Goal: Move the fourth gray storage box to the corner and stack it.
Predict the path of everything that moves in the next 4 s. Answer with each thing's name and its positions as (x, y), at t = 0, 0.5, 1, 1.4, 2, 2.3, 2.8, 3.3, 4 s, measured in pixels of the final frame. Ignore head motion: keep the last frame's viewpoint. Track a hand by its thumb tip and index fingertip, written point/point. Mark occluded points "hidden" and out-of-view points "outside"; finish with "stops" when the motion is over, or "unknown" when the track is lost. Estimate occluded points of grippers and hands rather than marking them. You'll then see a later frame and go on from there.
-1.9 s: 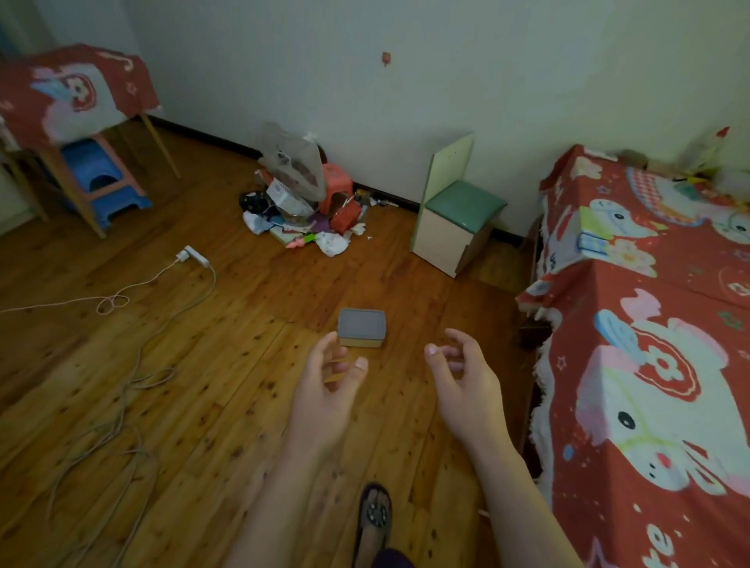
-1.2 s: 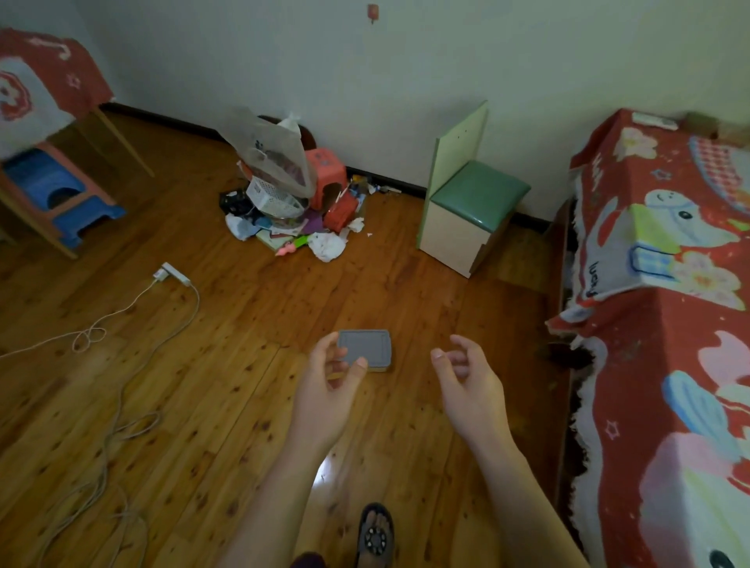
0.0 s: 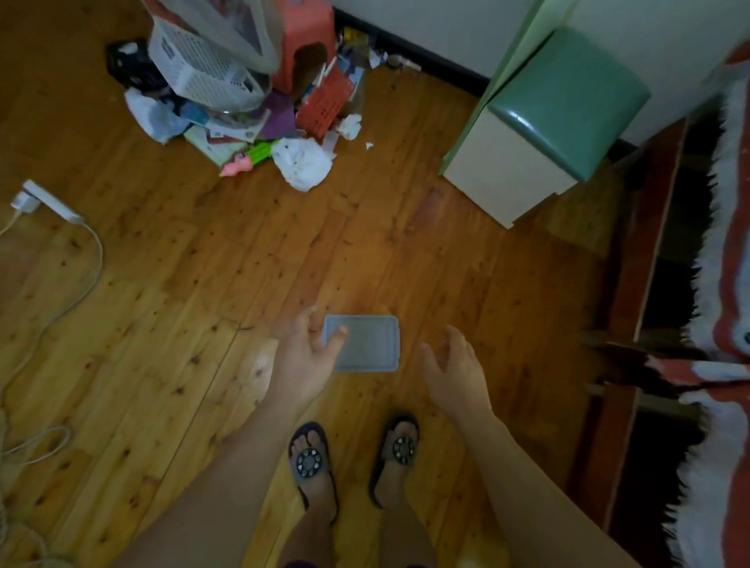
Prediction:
gray-lidded storage box: (362, 343) (362, 343) (362, 343) (369, 339) (394, 239) (459, 43) hidden hidden hidden
left hand: (342, 323)/(316, 301) (349, 320)/(326, 310) (353, 335)/(326, 318) (354, 329)/(328, 308) (357, 205)/(319, 171) outside unknown
right hand: (423, 341)/(449, 322) (395, 325)/(419, 311) (378, 339)/(403, 322) (389, 331)/(412, 313) (441, 212)/(473, 188) outside unknown

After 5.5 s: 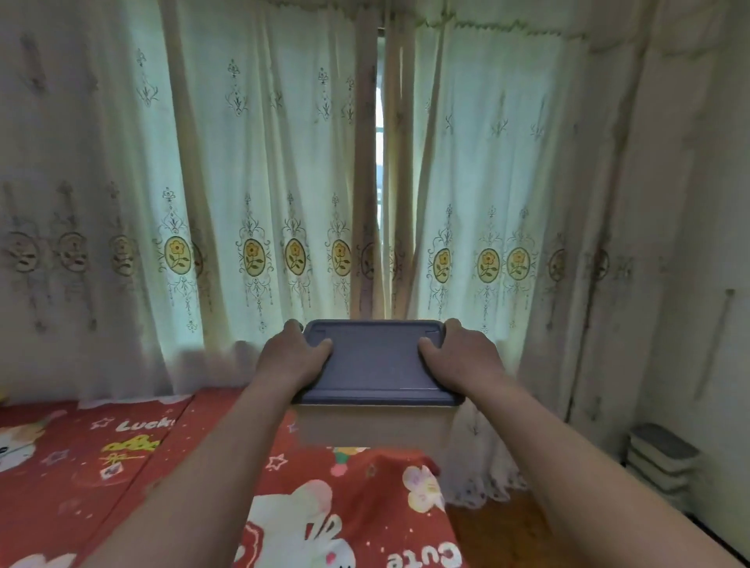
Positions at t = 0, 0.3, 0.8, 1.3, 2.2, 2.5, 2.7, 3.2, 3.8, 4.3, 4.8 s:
gray-lidded storage box: (375, 376) (501, 382) (693, 416) (739, 409) (693, 338) (708, 336) (738, 335) (749, 337) (688, 324) (680, 323) (692, 328)
left hand: (329, 335)/(301, 329) (458, 337)/(429, 330) (637, 357)/(598, 349) (686, 354)/(656, 345) (655, 306)/(637, 301) (673, 306)/(654, 300) (702, 306)/(683, 301) (715, 314)/(694, 305) (664, 307)/(650, 300) (657, 311)/(650, 306) (669, 317)/(664, 313)
right hand: (425, 334)/(444, 333) (555, 343)/(574, 338) outside outside (745, 322)/outside outside outside outside (718, 316)/(740, 319) (705, 317)/(725, 320) (717, 325)/(735, 326)

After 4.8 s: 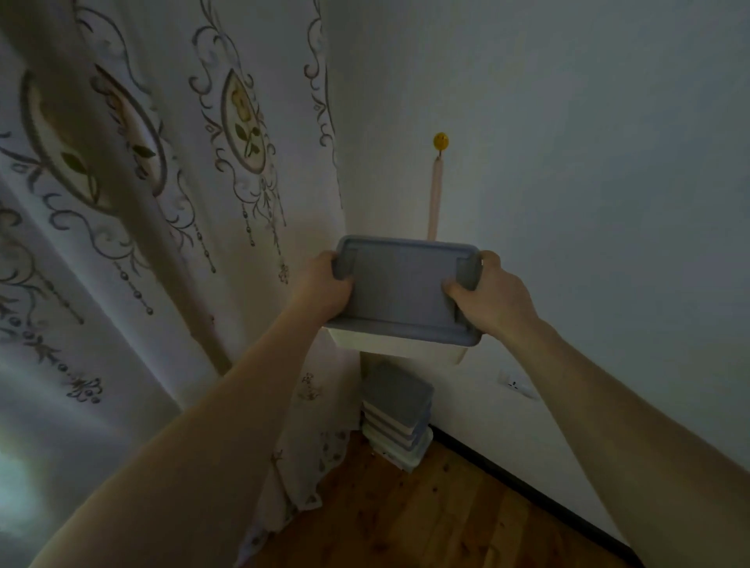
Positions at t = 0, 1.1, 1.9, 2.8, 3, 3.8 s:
gray-lidded storage box: (402, 294) (394, 320) (398, 373) (394, 380) stops
left hand: (350, 275)/(341, 257) (364, 298)/(367, 294) (376, 355)/(375, 347) (375, 362)/(372, 351) stops
right hand: (447, 279)/(474, 261) (423, 320)/(446, 311) (423, 373)/(437, 366) (419, 384)/(431, 377) stops

